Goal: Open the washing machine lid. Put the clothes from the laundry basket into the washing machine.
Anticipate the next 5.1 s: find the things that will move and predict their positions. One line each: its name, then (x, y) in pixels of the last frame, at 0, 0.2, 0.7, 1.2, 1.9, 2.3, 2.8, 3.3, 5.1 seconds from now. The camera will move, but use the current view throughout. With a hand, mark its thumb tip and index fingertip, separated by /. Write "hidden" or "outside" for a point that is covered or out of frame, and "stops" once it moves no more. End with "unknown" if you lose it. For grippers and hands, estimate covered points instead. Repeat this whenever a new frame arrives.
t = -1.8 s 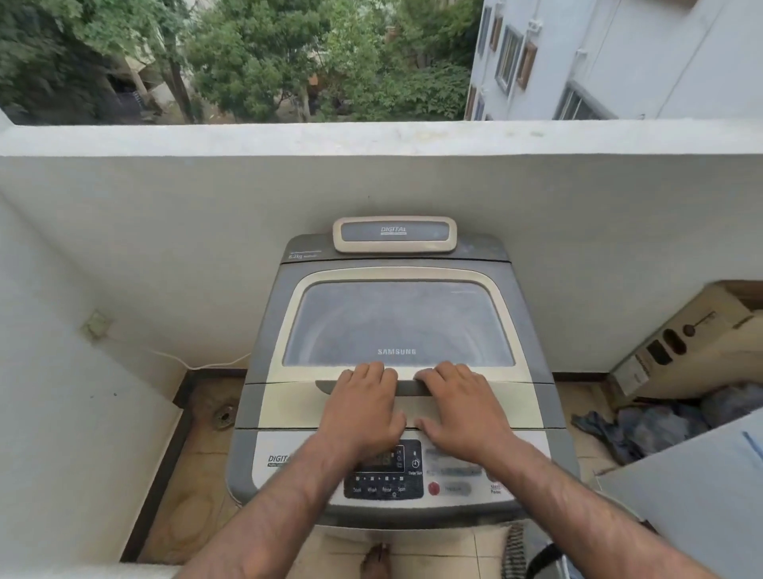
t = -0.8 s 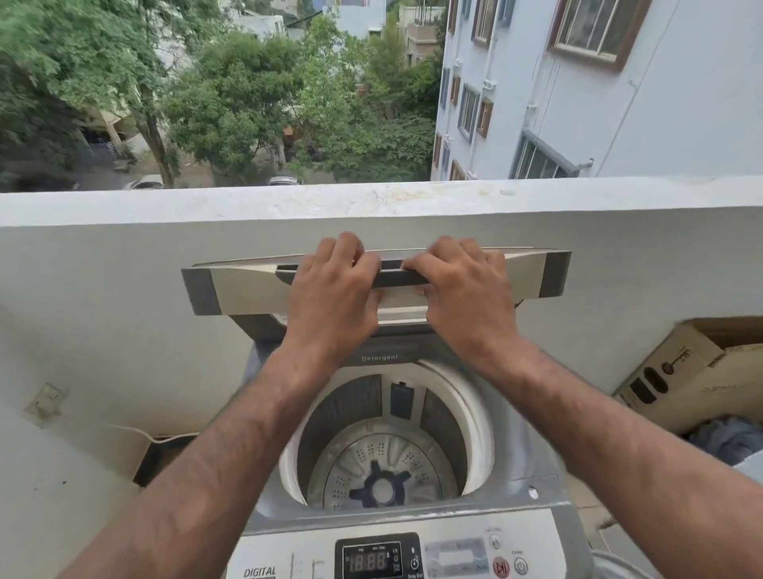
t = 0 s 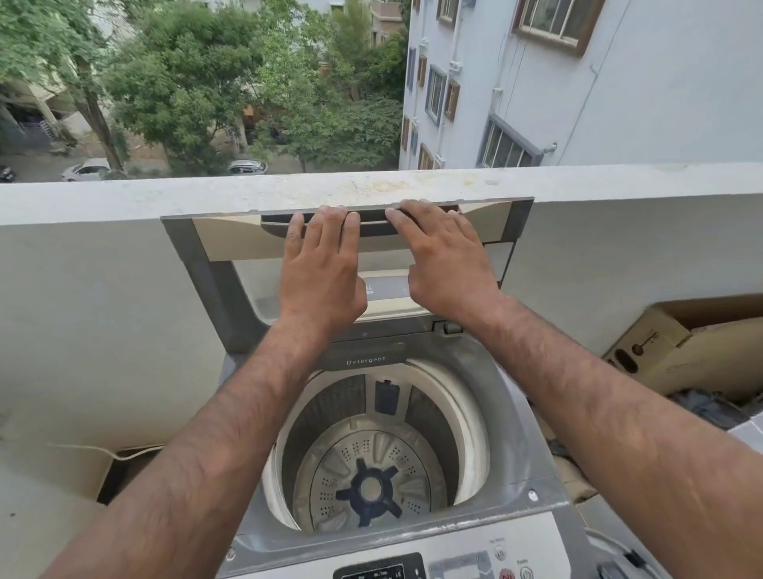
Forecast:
grey and cream washing machine lid: (372, 263) (379, 263) (358, 252) stops
bundle of light blue denim clothes: hidden hidden outside outside outside outside outside outside (579, 374)
left hand: (348, 276)/(346, 218) (353, 271)/(347, 214) (477, 321)/(478, 258) (751, 488)/(738, 417) outside outside outside outside unknown
right hand: (421, 268)/(394, 208) (417, 267)/(393, 205) (490, 320)/(497, 254) (745, 489)/outside outside outside outside outside (730, 436)/outside

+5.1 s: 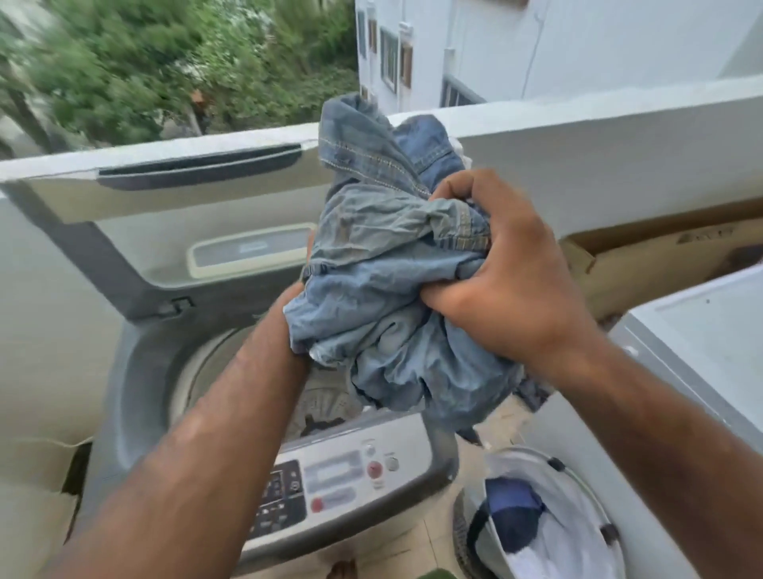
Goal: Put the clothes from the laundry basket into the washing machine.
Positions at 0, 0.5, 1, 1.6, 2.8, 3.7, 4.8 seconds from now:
bundle of light blue denim clothes: (387, 275) (251, 258) (283, 350) (305, 415) stops
blue and navy garment: (513, 507) (513, 507) (513, 507) (513, 507) (513, 507) (513, 507) (525, 519)
right hand: (423, 282)/(431, 208) (229, 257)/(221, 193) (265, 341)/(253, 296) (290, 400)/(290, 346) (568, 416)/(585, 360) (543, 557)/(551, 539) (531, 519)/(536, 519)

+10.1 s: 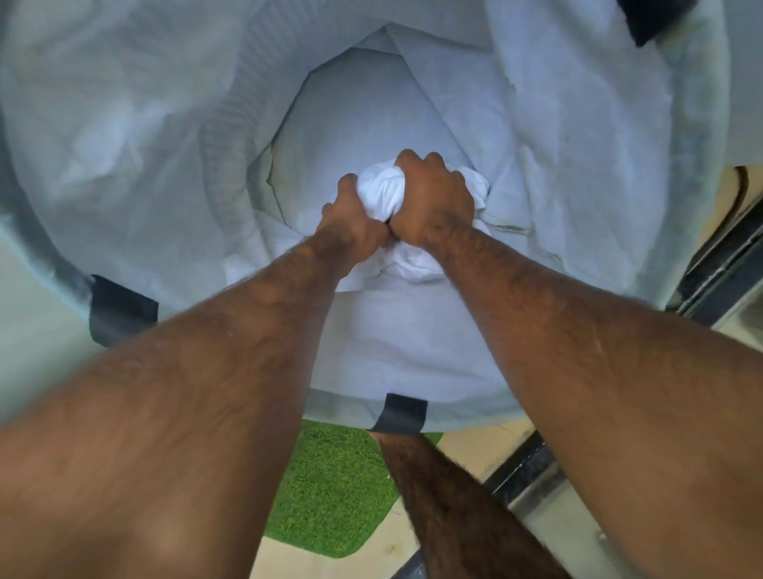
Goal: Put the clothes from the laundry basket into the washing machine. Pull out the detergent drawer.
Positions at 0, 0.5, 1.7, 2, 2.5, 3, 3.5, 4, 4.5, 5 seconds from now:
white garment: (399, 209) (407, 130) hidden hidden hidden hidden hidden hidden hidden hidden
left hand: (402, 232)/(364, 188) (364, 184)/(401, 29) unknown
right hand: (391, 212)/(401, 170) (404, 117)/outside unknown

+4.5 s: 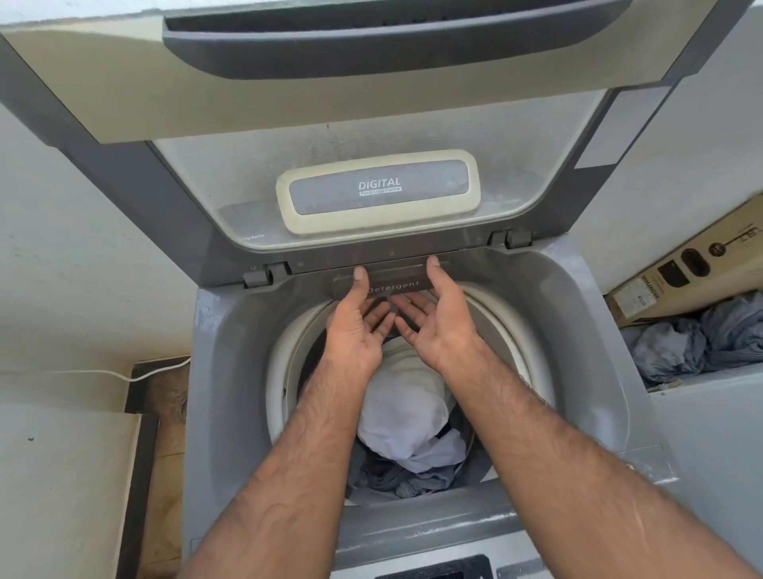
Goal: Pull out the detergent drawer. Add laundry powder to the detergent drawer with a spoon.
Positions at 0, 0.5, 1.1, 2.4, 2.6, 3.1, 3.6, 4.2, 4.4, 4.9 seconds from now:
left hand: (367, 270)/(376, 282) (370, 281)/(382, 294) (369, 309)/(385, 319) (524, 333)/(524, 329) (665, 326)/(658, 323) outside outside outside outside outside
right hand: (428, 259)/(410, 275) (428, 269)/(405, 291) (434, 299)/(415, 314) (524, 352)/(517, 325) (659, 341)/(647, 305) outside outside outside outside outside

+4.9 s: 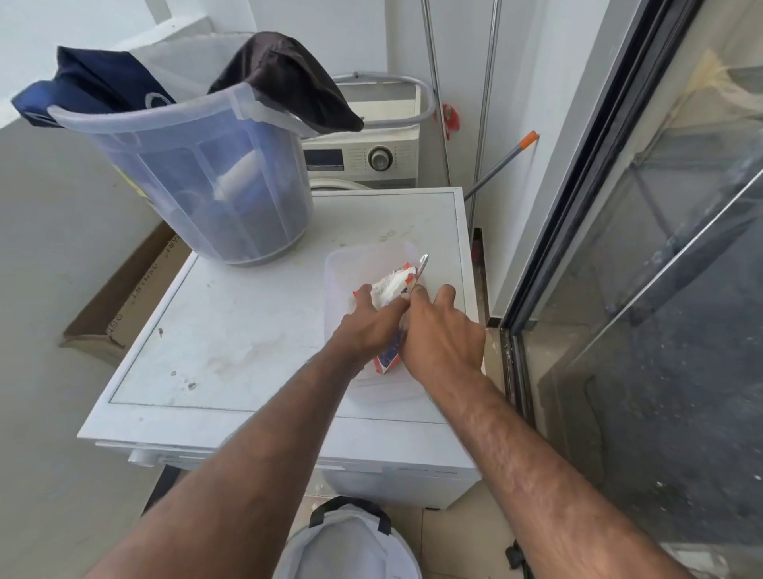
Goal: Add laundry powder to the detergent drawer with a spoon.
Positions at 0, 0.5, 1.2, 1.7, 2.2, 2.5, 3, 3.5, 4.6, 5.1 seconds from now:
orange and white laundry powder packet: (391, 310) (395, 314) (370, 299) (266, 298) outside outside hidden hidden hidden hidden
metal spoon: (418, 271) (410, 272) (370, 255) (233, 246) outside hidden hidden hidden hidden hidden
left hand: (409, 296)/(377, 288) (403, 267)/(374, 279) (331, 260)/(384, 287) (182, 262)/(243, 269) outside unknown
right hand: (411, 321)/(421, 289) (406, 315)/(421, 308) (404, 284)/(400, 284) (285, 288)/(290, 286) outside unknown

